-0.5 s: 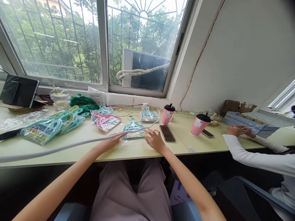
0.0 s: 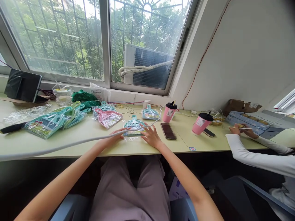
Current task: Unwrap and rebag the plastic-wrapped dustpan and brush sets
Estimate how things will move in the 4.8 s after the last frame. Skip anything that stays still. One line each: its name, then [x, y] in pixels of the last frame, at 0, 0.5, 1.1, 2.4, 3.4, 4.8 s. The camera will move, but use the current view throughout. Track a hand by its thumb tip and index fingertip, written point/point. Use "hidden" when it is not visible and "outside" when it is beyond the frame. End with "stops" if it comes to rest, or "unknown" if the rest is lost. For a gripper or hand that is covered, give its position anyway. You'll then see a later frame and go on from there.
teal dustpan and brush set in plastic wrap: [135, 128] [134, 127] [134, 129] [137, 129] [138, 128] [142, 127]
left hand: [123, 136]/[130, 127] [124, 136]/[126, 121] [126, 137]/[130, 133] [127, 135]/[128, 135] [127, 132]/[126, 131] [138, 132]/[137, 127]
right hand: [141, 136]/[140, 133] [141, 137]/[139, 133] [150, 138]/[145, 128] [144, 139]/[143, 131] [147, 134]/[146, 130] [146, 131]/[146, 126]

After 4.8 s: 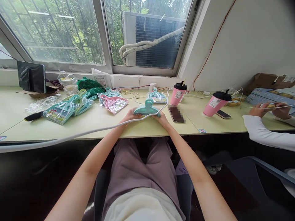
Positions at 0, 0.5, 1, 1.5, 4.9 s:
teal dustpan and brush set in plastic wrap: [147, 110] [146, 108] [146, 108] [147, 109] [146, 103]
left hand: [143, 116]/[142, 112] [138, 105]/[138, 102] [135, 103]/[135, 103] [133, 103]/[133, 107] [136, 108]/[135, 103]
right hand: [152, 115]/[152, 110] [154, 106]/[150, 104] [157, 106]/[154, 104] [157, 106]/[154, 104] [150, 110]/[149, 110]

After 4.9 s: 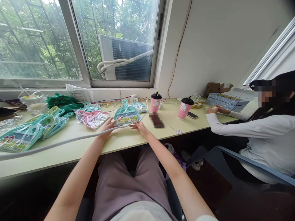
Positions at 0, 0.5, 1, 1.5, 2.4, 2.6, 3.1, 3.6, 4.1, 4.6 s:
teal dustpan and brush set in plastic wrap: [126, 115] [133, 105] [135, 105] [136, 106] [136, 107] [136, 106] [136, 109] stops
pink dustpan: [94, 118] [94, 118] [94, 118] [94, 118] [94, 118] [93, 119] [106, 120] [121, 121] stops
pink brush with white bristles: [94, 119] [94, 119] [94, 119] [94, 119] [94, 119] [94, 119] [108, 121] [121, 121] stops
clear plastic bag: [94, 119] [94, 119] [94, 119] [94, 119] [94, 119] [94, 119] [108, 121] [121, 121] stops
colorful printed label card: [98, 122] [98, 122] [98, 122] [98, 122] [98, 122] [102, 122] [110, 123] [115, 125] [121, 127] hidden
left hand: [117, 121]/[117, 116] [111, 117]/[114, 116] [116, 121]/[116, 120] [116, 123]/[117, 123] [118, 124]/[119, 124] [107, 122]/[107, 118] [101, 124]/[98, 120] [121, 130]/[120, 125] [121, 129]/[120, 123] [123, 130]/[123, 123]
right hand: [132, 121]/[131, 121] [138, 111]/[138, 111] unknown

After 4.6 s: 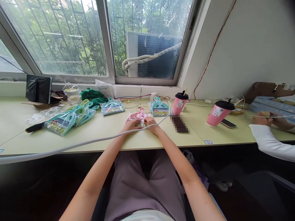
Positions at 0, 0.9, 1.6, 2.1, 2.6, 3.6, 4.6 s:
pink dustpan: [139, 118] [139, 118] [138, 116] [137, 116] [138, 119] [134, 127] [145, 113]
pink brush with white bristles: [140, 119] [139, 118] [139, 117] [138, 118] [138, 120] [134, 127] [144, 114]
clear plastic bag: [140, 120] [139, 119] [139, 117] [138, 118] [138, 120] [133, 127] [145, 114]
colorful printed label card: hidden hidden hidden hidden [139, 124] [137, 132] [140, 116]
left hand: [142, 128]/[142, 121] [143, 126]/[142, 120] [143, 125]/[140, 118] [138, 124]/[137, 122] [132, 126]/[132, 126] [133, 140]/[131, 142] [130, 115]/[126, 112]

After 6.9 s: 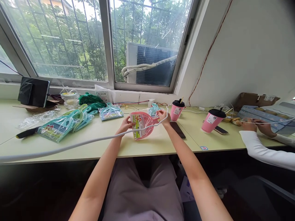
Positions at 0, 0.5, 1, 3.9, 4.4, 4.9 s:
pink dustpan: [142, 125] [119, 116] hidden [137, 132] [139, 136] [134, 129]
pink brush with white bristles: [142, 125] [119, 116] hidden [139, 129] [149, 130] [160, 132]
clear plastic bag: [150, 121] [159, 115] hidden [139, 108] stops
colorful printed label card: [136, 126] [118, 121] hidden [167, 129] stops
left hand: [138, 123]/[135, 117] [117, 120]/[111, 117] unknown
right hand: [156, 111]/[155, 113] [162, 110]/[162, 112] unknown

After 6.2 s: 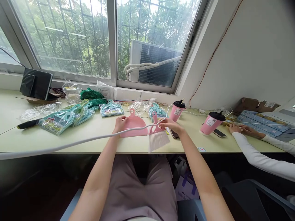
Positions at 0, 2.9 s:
pink brush with white bristles: [157, 134] [132, 123]
colorful printed label card: [168, 131] [139, 142]
right hand: [156, 126]/[156, 125] [147, 153]/[142, 150]

